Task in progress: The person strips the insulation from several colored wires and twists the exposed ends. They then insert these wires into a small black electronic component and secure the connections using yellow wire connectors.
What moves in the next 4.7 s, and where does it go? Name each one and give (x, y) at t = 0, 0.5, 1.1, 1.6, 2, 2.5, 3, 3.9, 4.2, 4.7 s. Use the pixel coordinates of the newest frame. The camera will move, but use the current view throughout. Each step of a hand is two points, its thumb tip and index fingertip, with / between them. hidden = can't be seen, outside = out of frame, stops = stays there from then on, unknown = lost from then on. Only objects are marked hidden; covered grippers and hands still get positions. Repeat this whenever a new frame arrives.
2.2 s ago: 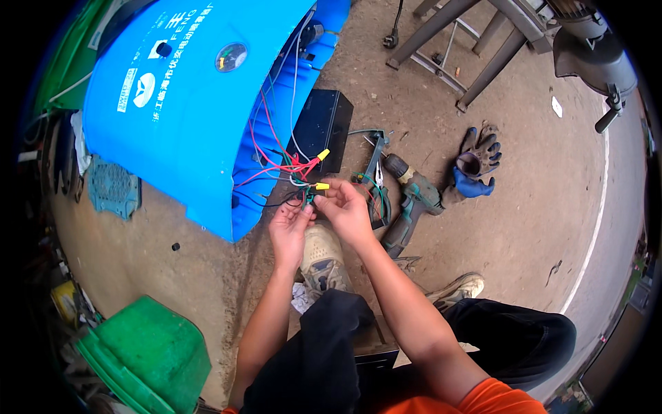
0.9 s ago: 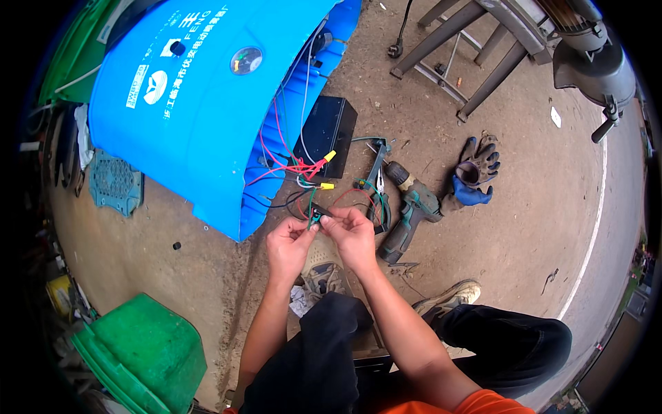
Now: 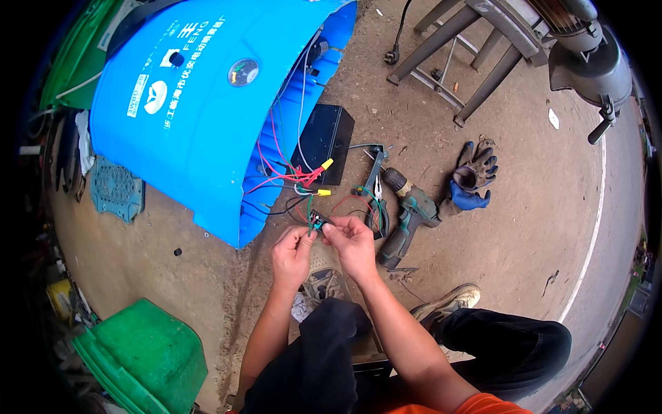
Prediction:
small black electronic component: (320, 219) (319, 218) (322, 211) (325, 205) (327, 200) stops
yellow wire connector: (360, 190) (360, 190) (355, 190) (349, 190) (342, 190) (329, 190) (326, 191) (320, 192) (318, 193) (313, 193)
left hand: (312, 233)/(310, 234) (304, 255)/(297, 252) (307, 212)/(294, 186) (313, 204)/(302, 184) (304, 198)/(299, 181) (312, 196)/(307, 183) (315, 199)/(312, 185) (312, 198)/(311, 187) (314, 199)/(312, 189) (308, 201)/(305, 192)
right hand: (325, 225)/(327, 221) (323, 224)/(327, 218) (357, 196)/(358, 191) (364, 187)/(364, 191) (361, 186)/(365, 182) (341, 197)/(341, 186) (330, 191)/(337, 187) (320, 184)/(339, 185) (320, 190)/(332, 188) (319, 196)/(330, 191)

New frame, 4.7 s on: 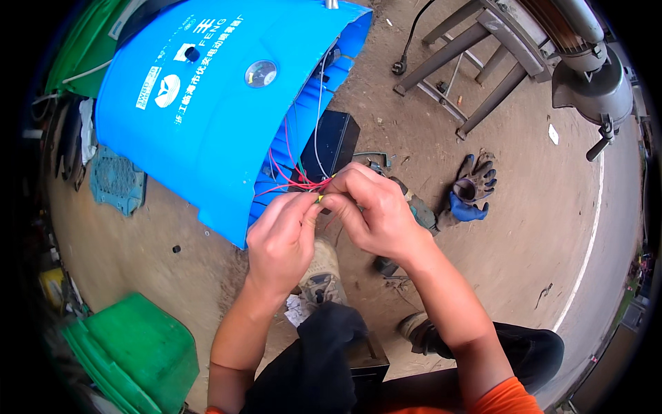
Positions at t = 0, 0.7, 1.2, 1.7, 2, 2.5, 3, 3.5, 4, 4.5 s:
black rectangular battery: (332, 143) (332, 143) (321, 154) (325, 156) (330, 164) (319, 148) (307, 159) (360, 143) (343, 151) (331, 141)
yellow wire connector: (321, 198) (302, 210) (262, 244) (246, 261) (227, 265) (227, 265) (212, 267) (241, 265) (261, 243) (272, 231)
bundle of colored wires with yellow caps: (307, 187) (301, 194) (273, 214) (264, 227) (251, 237) (254, 232) (243, 233) (258, 233) (259, 227) (266, 218)
left hand: (315, 205)/(312, 196) (295, 222)/(289, 203) (273, 258)/(259, 233) (259, 269)/(241, 247) (249, 268)/(225, 246) (249, 265)/(224, 248) (233, 266)/(209, 245) (259, 269)/(235, 245) (320, 245)/(282, 206) (322, 210)/(290, 175)
right hand: (327, 201)/(338, 197) (390, 135)/(386, 148) (328, 143)/(341, 158) (318, 163)/(346, 163) (328, 165)/(337, 162) (310, 155)/(333, 148) (302, 158)/(319, 146) (363, 138)/(351, 132) (364, 154)/(334, 151) (345, 145)/(328, 167)

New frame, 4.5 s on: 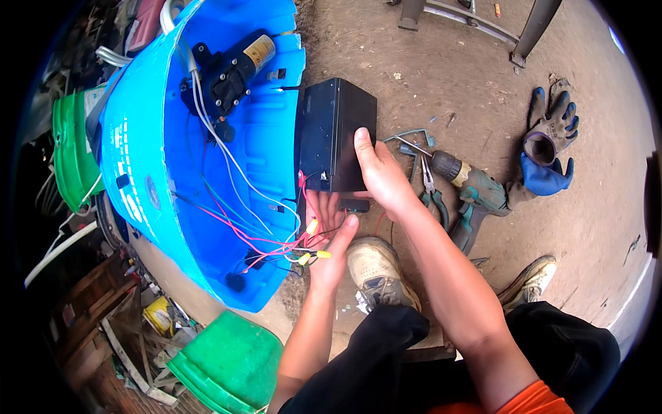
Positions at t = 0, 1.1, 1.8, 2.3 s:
small black electronic component: (355, 205) (334, 261) (261, 291) (246, 270)
black rectangular battery: (337, 136) (359, 154) stops
yellow wire connector: (304, 259) (303, 253) (299, 241) (299, 241)
bundle of colored wires with yellow caps: (295, 247) (297, 237) (286, 214) (282, 218)
left hand: (354, 220)/(312, 185) (337, 279)/(313, 245) (275, 324)/(269, 312) (287, 317)/(285, 307)
right hand: (360, 129)/(359, 152) (344, 238)/(337, 233) (273, 254)/(278, 248) (247, 246)/(251, 244)

